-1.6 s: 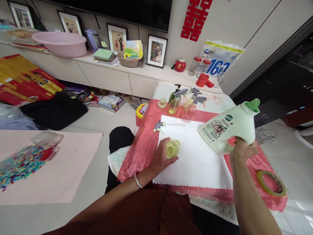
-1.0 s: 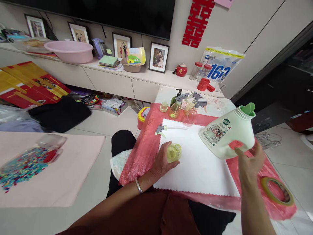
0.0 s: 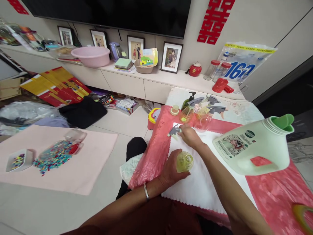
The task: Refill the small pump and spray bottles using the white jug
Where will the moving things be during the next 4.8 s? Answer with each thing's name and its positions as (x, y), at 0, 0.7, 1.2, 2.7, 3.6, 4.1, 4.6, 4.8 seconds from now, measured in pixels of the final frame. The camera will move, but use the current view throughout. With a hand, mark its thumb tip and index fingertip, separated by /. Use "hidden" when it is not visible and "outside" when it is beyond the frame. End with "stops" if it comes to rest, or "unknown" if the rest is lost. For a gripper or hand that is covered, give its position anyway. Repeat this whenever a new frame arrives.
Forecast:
small yellow bottle: (184, 163) (188, 160) (191, 157) stops
gray and pale green spray head: (175, 131) (268, 150) (253, 149) (203, 151) (198, 149) stops
left hand: (190, 175)/(181, 151) (195, 173)/(187, 147) (197, 170)/(190, 145) (199, 171)/(190, 145) unknown
right hand: (177, 131)/(179, 130) (254, 158)/(263, 169) (240, 154)/(240, 154) (201, 157)/(199, 150) (199, 155)/(196, 150) (197, 156)/(196, 148) (194, 156)/(196, 150) (192, 155)/(196, 151)

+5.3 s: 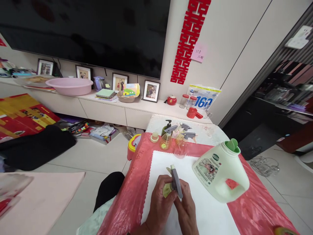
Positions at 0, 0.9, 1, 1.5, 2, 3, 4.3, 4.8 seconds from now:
gray and pale green spray head: (176, 181) (177, 181) (177, 181) (177, 181) (179, 182) (179, 185) (180, 189) (180, 189)
right hand: (176, 193)/(174, 180) (176, 192)/(175, 182) (176, 192)/(175, 182) (175, 192)/(175, 182) (175, 193)/(174, 183) (176, 194)/(175, 186) (176, 194)/(175, 183) (173, 198)/(175, 183)

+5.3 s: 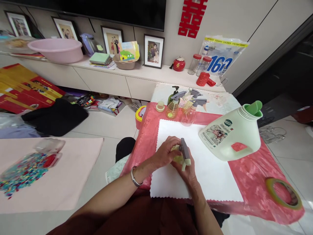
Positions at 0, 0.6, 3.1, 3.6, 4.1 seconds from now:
gray and pale green spray head: (185, 151) (185, 151) (257, 117) stops
small pink bottle: (187, 116) (187, 116) (187, 116) (188, 114) (184, 133)
gray and pink spray head: (199, 102) (199, 102) (199, 102) (199, 102) (193, 121)
left hand: (185, 151)/(185, 148) (186, 150)/(183, 147) (177, 146)/(181, 139) (196, 112)/(194, 105) (191, 127)/(187, 124)
right hand: (172, 157)/(178, 144) (174, 158)/(180, 143) (256, 150)/(264, 148) unknown

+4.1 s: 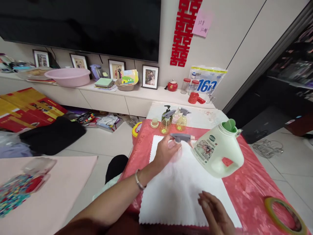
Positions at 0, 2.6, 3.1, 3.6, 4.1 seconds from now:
small pink bottle: (174, 149) hidden (170, 174) stops
gray and pink spray head: (181, 138) (170, 161) (172, 166) (194, 154) (171, 141)
right hand: (202, 197)/(202, 191) (167, 171)/(168, 162) (172, 169)/(171, 160) (190, 158)/(189, 147) (173, 141)/(175, 142)

